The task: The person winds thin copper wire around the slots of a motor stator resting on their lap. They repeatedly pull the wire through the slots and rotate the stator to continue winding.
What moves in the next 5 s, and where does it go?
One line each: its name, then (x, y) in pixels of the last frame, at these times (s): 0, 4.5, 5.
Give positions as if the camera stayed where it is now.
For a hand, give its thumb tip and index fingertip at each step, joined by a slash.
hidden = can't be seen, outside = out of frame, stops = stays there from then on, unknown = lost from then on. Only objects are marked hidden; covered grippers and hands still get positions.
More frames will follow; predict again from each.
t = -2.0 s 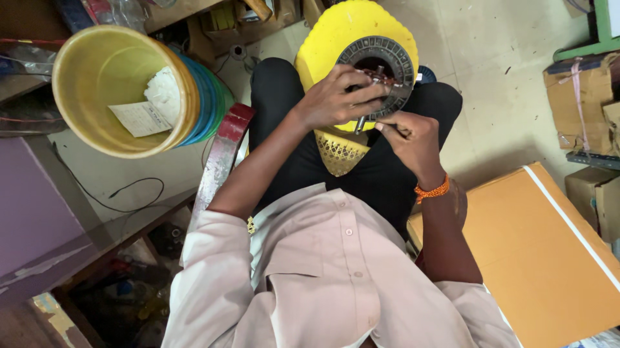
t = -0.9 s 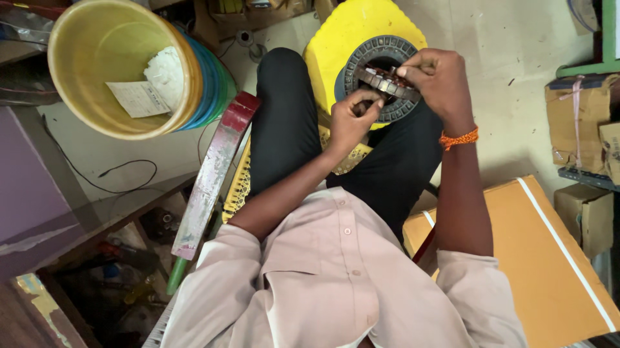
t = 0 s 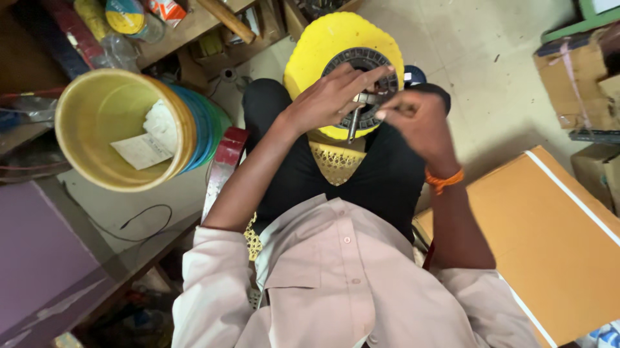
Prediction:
motor stator with metal shaft: (362, 99) (468, 170) (468, 170)
right hand: (381, 116)/(384, 113) (554, 327)/outside (332, 276)/(349, 212)

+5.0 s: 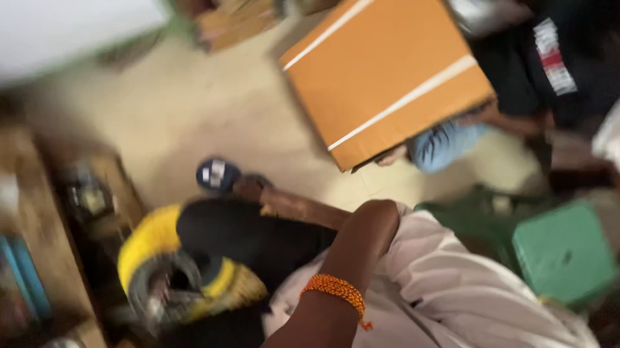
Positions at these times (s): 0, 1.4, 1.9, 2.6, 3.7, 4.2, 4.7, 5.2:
motor stator with metal shaft: (167, 298) (160, 286) (163, 283) (164, 280) (171, 252) (160, 285) (167, 273) (171, 267)
left hand: outside (210, 297)/(205, 298) (203, 285)/(190, 273) (211, 256)/(202, 260) (189, 244)/(191, 238) (176, 266)/(159, 267) (170, 268)/(124, 244) (173, 265)/(148, 249)
right hand: outside (202, 242)/(195, 233) (201, 245)/(197, 240) (206, 237)/(204, 237) (157, 233)/(156, 232) (171, 204)/(172, 202) (166, 216)/(166, 213) (189, 231)/(185, 232)

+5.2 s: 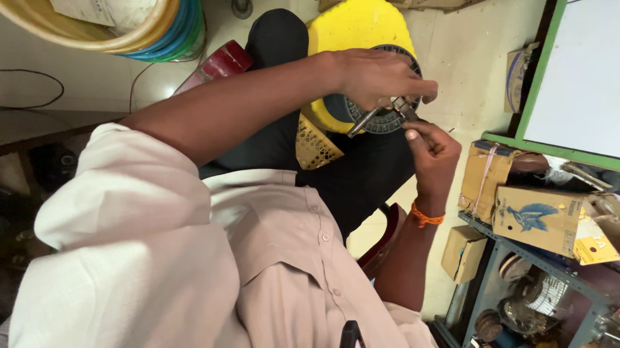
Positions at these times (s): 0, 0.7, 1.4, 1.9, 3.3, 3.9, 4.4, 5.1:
left hand: (385, 98)/(426, 96) (371, 102)/(398, 119) (357, 113)/(362, 113) (379, 117)/(376, 118) (385, 109)/(442, 99) (389, 113)/(434, 93) (383, 109)/(417, 93) (375, 82)/(430, 92)
right hand: (409, 133)/(408, 127) (386, 134)/(385, 121) (405, 151)/(406, 147) (420, 76)/(422, 78) (450, 127)/(446, 127) (379, 152)/(377, 149) (389, 153)/(380, 155) (368, 151)/(363, 147)

